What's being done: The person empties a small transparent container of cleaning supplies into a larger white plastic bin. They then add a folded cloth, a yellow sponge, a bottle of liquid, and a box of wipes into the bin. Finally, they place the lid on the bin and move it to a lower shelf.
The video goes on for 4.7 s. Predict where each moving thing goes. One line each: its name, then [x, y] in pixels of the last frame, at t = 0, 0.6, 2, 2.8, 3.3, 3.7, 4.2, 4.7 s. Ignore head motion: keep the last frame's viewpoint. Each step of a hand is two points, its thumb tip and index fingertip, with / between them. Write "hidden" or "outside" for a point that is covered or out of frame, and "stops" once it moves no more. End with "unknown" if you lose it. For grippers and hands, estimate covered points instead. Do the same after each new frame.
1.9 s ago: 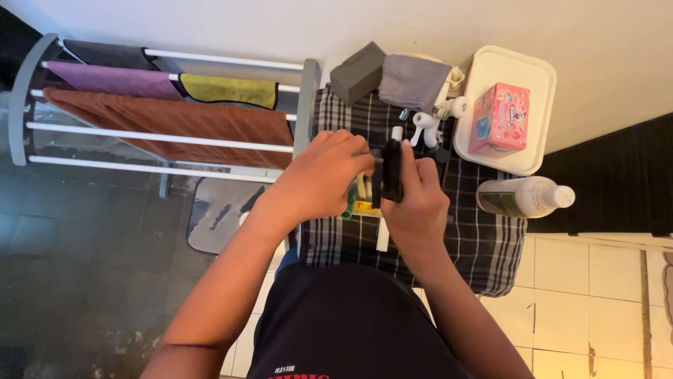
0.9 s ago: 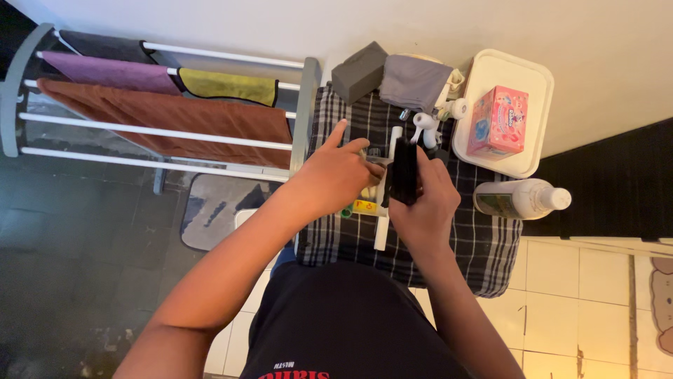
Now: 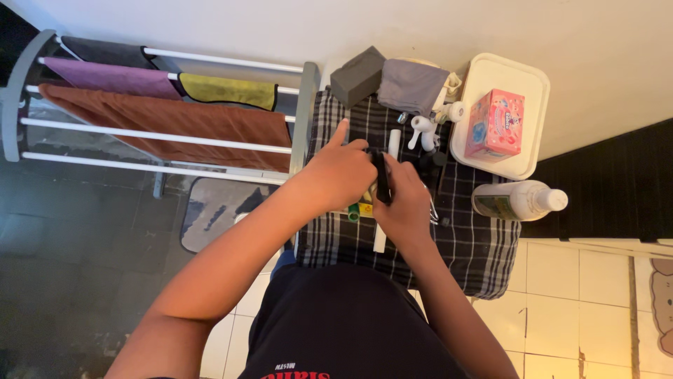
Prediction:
clear plastic container of tools: [363, 200] [362, 194] [368, 191] [359, 186] [358, 180] [360, 190] [364, 191] [357, 190]
black combs: [382, 177] [383, 188] stops
shiny metal clips: [433, 214] [433, 214] [427, 198] [379, 198] [351, 198] [359, 197] stops
small dark round cap: [446, 221] [446, 221] [446, 221] [446, 221] [446, 221] [445, 220] [444, 220] [386, 193]
left hand: [350, 181]/[352, 180] [350, 172]/[368, 163] [352, 175]/[360, 165] [349, 192]/[347, 182] [346, 196]/[351, 178] [346, 201]/[351, 178] [363, 200]/[361, 172] [328, 183]/[326, 158]
right hand: [374, 186]/[383, 152] [368, 194]/[381, 157] [424, 209]/[433, 200] [373, 209]/[369, 206] [366, 207]/[368, 205] [377, 200]/[383, 186] [440, 221]/[445, 215] [391, 199]/[399, 190]

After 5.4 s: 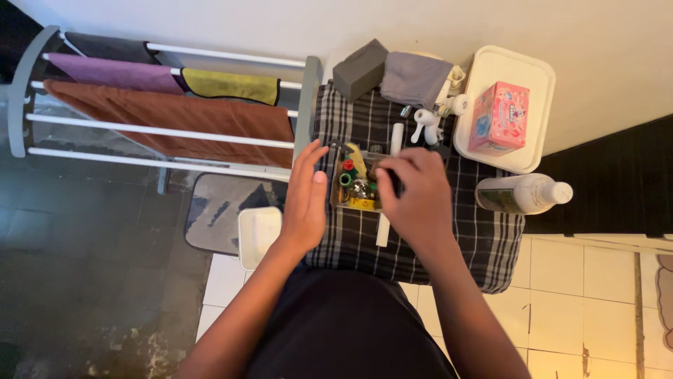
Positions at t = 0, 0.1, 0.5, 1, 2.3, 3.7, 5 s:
clear plastic container of tools: [359, 182] [359, 182] [359, 182] [359, 182] [359, 182] [356, 179] [372, 181]
white tube: [388, 200] [388, 200] [399, 184] [419, 217] [407, 212] [400, 160] [484, 182]
left hand: [320, 173]/[324, 150] [310, 169]/[320, 149] [311, 162]/[327, 149] [314, 163]/[329, 153] [309, 168]/[327, 157] [306, 170]/[322, 156] [319, 154]/[326, 127]
right hand: [384, 174]/[388, 169] [411, 174]/[413, 173] [388, 207]/[395, 195] [411, 237]/[416, 230] [401, 168]/[402, 144] [347, 214]/[349, 204] [473, 225]/[476, 209]

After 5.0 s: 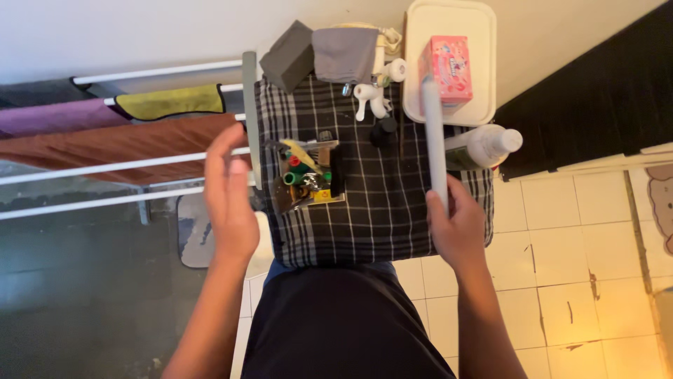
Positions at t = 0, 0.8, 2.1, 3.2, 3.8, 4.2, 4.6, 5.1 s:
clear plastic container of tools: [313, 176] [313, 176] [300, 187] [98, 356] [140, 322] [177, 289] [171, 297] [129, 339]
black combs: [338, 172] [338, 172] [338, 172] [151, 307] [165, 299] [191, 274] [177, 282] [111, 316]
shiny metal clips: [311, 181] [311, 181] [311, 181] [151, 327] [170, 311] [196, 285] [186, 293] [138, 328]
white tube: [435, 145] [404, 119] [408, 165] stops
white plastic bin: [262, 244] [262, 244] [262, 244] [262, 244] [262, 244] [262, 244] [257, 249] [234, 284]
left hand: [237, 164]/[241, 133] [402, 221]/[399, 204] [296, 223]/[264, 178] [165, 345]/[104, 320] [181, 323]/[145, 317] [200, 292]/[176, 291] [202, 296]/[171, 303] [172, 330]/[114, 351]
right hand: [430, 193]/[432, 176] [405, 155]/[413, 145] [327, 211]/[337, 149] [184, 330]/[154, 271] [269, 290]/[281, 276] [274, 271]/[277, 275] [281, 272]/[281, 272] [282, 300]/[278, 296]

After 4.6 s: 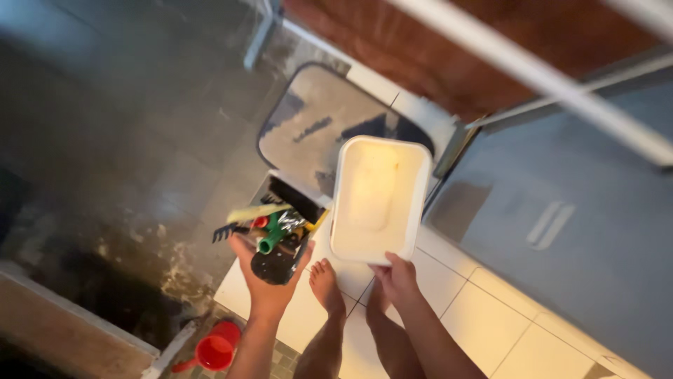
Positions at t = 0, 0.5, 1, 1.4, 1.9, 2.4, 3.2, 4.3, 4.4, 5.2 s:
clear plastic container of tools: [282, 230] outside hidden hidden hidden hidden hidden hidden hidden hidden
black combs: [296, 199] outside hidden hidden hidden hidden hidden hidden hidden hidden
shiny metal clips: [290, 223] outside hidden hidden hidden hidden hidden hidden hidden hidden
white plastic bin: [380, 200] [455, 321] hidden hidden outside stops
left hand: [312, 245]/[257, 220] outside unknown
right hand: [387, 252]/[381, 247] outside unknown

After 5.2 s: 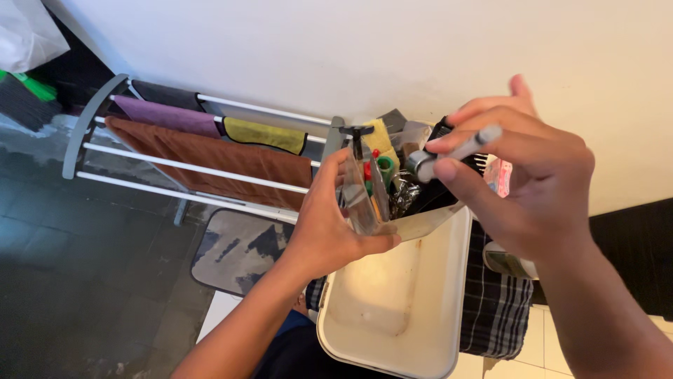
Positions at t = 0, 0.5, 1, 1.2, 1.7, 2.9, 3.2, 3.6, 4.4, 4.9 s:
clear plastic container of tools: [400, 187] [397, 189] [393, 187] [390, 170] [342, 118] [364, 102] [380, 123] [394, 168] [420, 263] [385, 272]
black combs: [447, 174] [448, 183] [440, 175] [431, 154] [365, 90] [397, 76] [426, 75] [437, 135] [482, 255] [407, 261]
shiny metal clips: [404, 191] [402, 189] [406, 195] [391, 178] [341, 117] [366, 103] [382, 118] [391, 161] [438, 267] [386, 273]
small clear tube with metal cap: [452, 154] [421, 172] [372, 134] [358, 123] [332, 103] hidden hidden hidden hidden hidden
small dark gray block: hidden hidden hidden hidden hidden [443, 118] [401, 115] hidden hidden hidden
left hand: [397, 243]/[357, 153] [397, 243]/[357, 155] [398, 241]/[356, 150] [385, 228]/[341, 140] [348, 155]/[313, 92] [366, 144]/[322, 75] [381, 170]/[336, 84] [378, 222]/[334, 125] [377, 327]/[366, 220] [319, 229]/[335, 218]
right hand: [436, 167]/[438, 160] [429, 163]/[429, 141] [410, 175]/[408, 172] [481, 99]/[473, 91] [395, 185]/[386, 176] [458, 124]/[449, 104] [428, 127]/[421, 100] [485, 154]/[509, 88] [464, 307]/[431, 207] [426, 285]/[364, 239]

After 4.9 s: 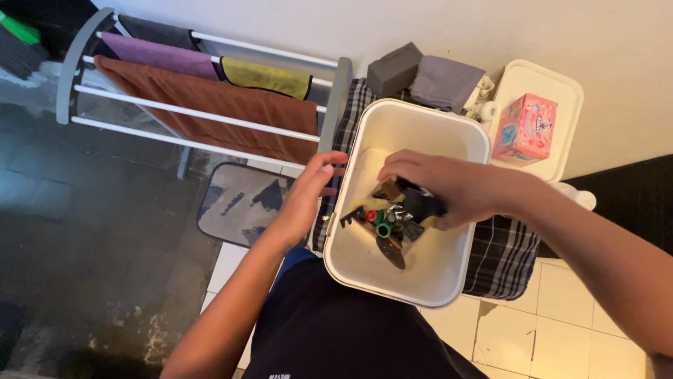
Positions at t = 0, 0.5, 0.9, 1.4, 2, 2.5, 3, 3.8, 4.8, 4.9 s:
clear plastic container of tools: [397, 214] [385, 184] [380, 181] [385, 186] [397, 166] [396, 167] [388, 168] [403, 153] stops
black combs: [423, 201] [409, 174] [408, 143] [408, 143] [408, 143] [408, 143] [408, 143] [408, 143] [408, 143] hidden
shiny metal clips: [399, 215] [389, 180] [397, 165] [397, 165] [397, 165] [397, 165] [397, 165] [397, 165] [397, 165] hidden
white plastic bin: [408, 203] [406, 204] [406, 205] [407, 204] [408, 198] [409, 199] [409, 197] [419, 192] stops
folded gray cloth: [445, 83] [445, 83] [445, 83] [445, 83] [445, 83] [445, 83] [445, 83] [443, 85] [515, 66] [501, 97]
left hand: [328, 169]/[345, 159] [347, 173]/[351, 163] [347, 175]/[352, 166] [345, 176]/[350, 165] [347, 176]/[353, 164] [349, 174]/[355, 164] [347, 176]/[353, 165] [413, 64]/[411, 64] [460, 75]/[465, 26] [458, 109]/[464, 65]
right hand: [440, 227]/[376, 179] [428, 170]/[379, 148] [399, 217]/[393, 153] [386, 248]/[374, 208] [377, 233]/[372, 190] [394, 223]/[408, 203] [390, 232]/[400, 211] [483, 74]/[500, 65] [554, 49]/[566, 17] [542, 85]/[551, 43]

